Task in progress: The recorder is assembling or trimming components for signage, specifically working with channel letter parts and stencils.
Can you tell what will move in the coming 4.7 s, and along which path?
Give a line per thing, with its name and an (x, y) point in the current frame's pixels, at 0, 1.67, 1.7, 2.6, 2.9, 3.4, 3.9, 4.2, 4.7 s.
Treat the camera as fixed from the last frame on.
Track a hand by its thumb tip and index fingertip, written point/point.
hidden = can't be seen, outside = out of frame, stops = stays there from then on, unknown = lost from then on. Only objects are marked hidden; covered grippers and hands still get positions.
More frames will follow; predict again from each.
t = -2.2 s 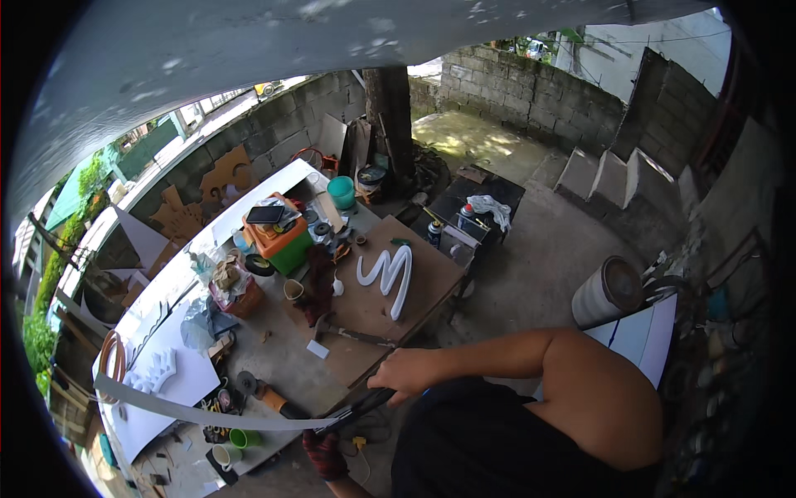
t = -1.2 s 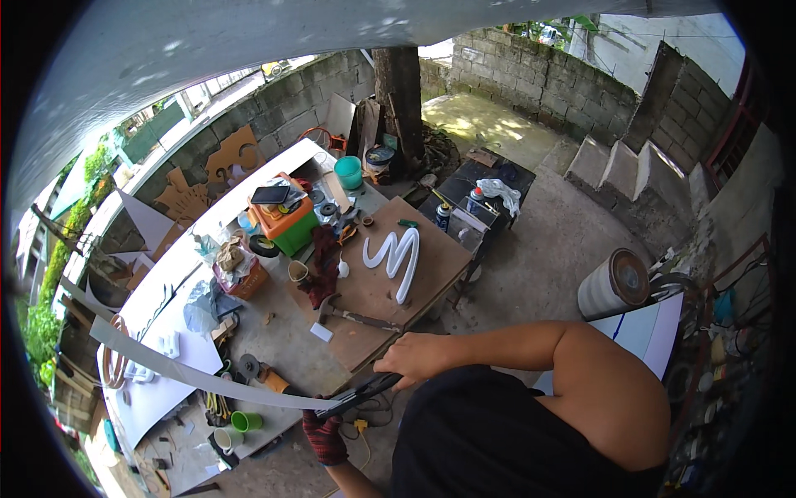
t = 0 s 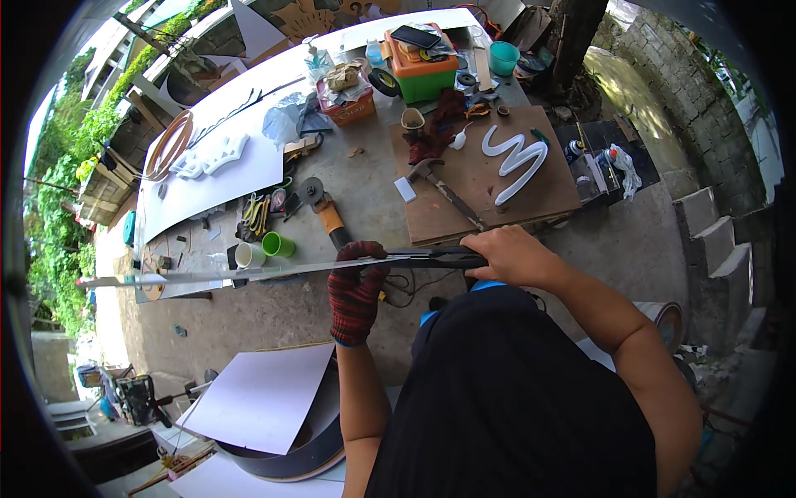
long white plastic strip: (243, 274) (238, 279) (238, 279) (236, 274) (274, 335) (269, 332) (241, 298) (255, 306) (250, 307)
left hand: (386, 264)/(372, 245) (367, 251)/(346, 244) (366, 250)/(346, 242) (362, 249)/(339, 235) (362, 277)/(340, 258) (350, 276)/(328, 265) (354, 254)/(335, 246) (358, 262)/(337, 251) (350, 264)/(326, 254)

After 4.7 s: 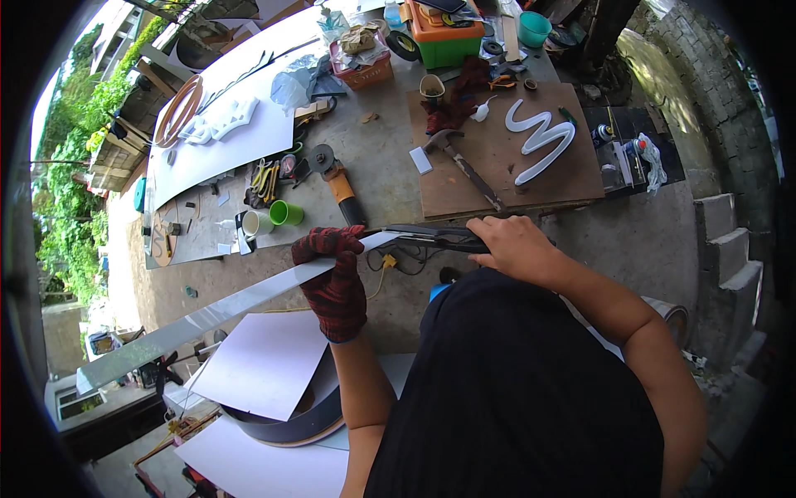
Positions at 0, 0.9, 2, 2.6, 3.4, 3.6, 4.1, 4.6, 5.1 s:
long white plastic strip: (246, 299) (254, 311) (245, 316) (249, 324) (246, 300) (244, 300) (244, 304) (260, 328) (252, 345)
black hair straightener: (445, 238) (446, 238) (441, 244) (441, 245) (443, 254) (443, 248) (440, 243) (438, 241) (426, 246)
left hand: (351, 254)/(327, 241) (346, 266)/(327, 251) (340, 273)/(320, 256) (342, 277)/(320, 260) (318, 268)/(296, 251) (322, 268)/(300, 249) (325, 273)/(303, 254) (308, 303)/(287, 282) (297, 320)/(278, 299)
right hand: (476, 257)/(481, 232) (474, 255)/(481, 234) (468, 263)/(472, 233) (465, 265)/(473, 237) (469, 278)/(477, 248) (467, 273)/(477, 247) (463, 265)/(474, 245) (458, 264)/(470, 248) (447, 273)/(456, 244)

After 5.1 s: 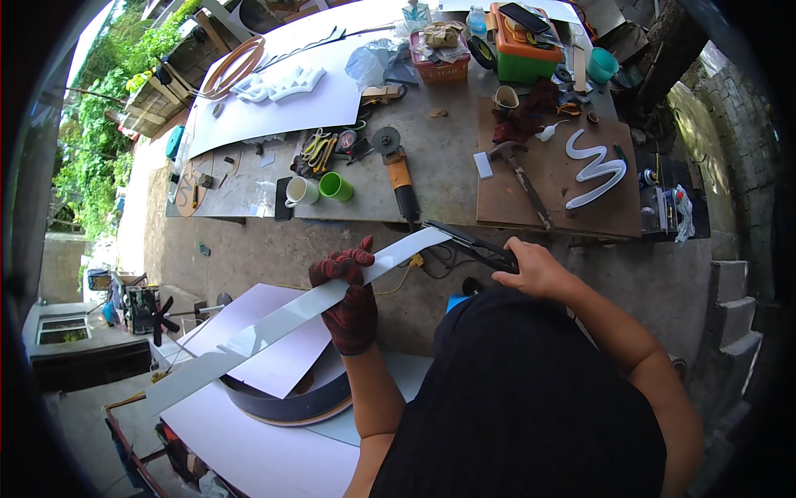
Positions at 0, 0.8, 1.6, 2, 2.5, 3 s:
long white plastic strip: (296, 311) (264, 297) (297, 242) (346, 214) (504, 197) (542, 164)
black hair straightener: (478, 248) (464, 191) (446, 166) stops
left hand: (358, 292)/(336, 267) (305, 258)/(285, 252) (333, 234)/(310, 216) (425, 206)/(415, 159) (520, 232)/(538, 184) (534, 171)/(539, 160)
right hand: (496, 277)/(507, 251) (475, 220)/(487, 204) (457, 158)/(466, 139) (449, 206)/(437, 177) (550, 199)/(540, 185) (624, 194)/(628, 188)

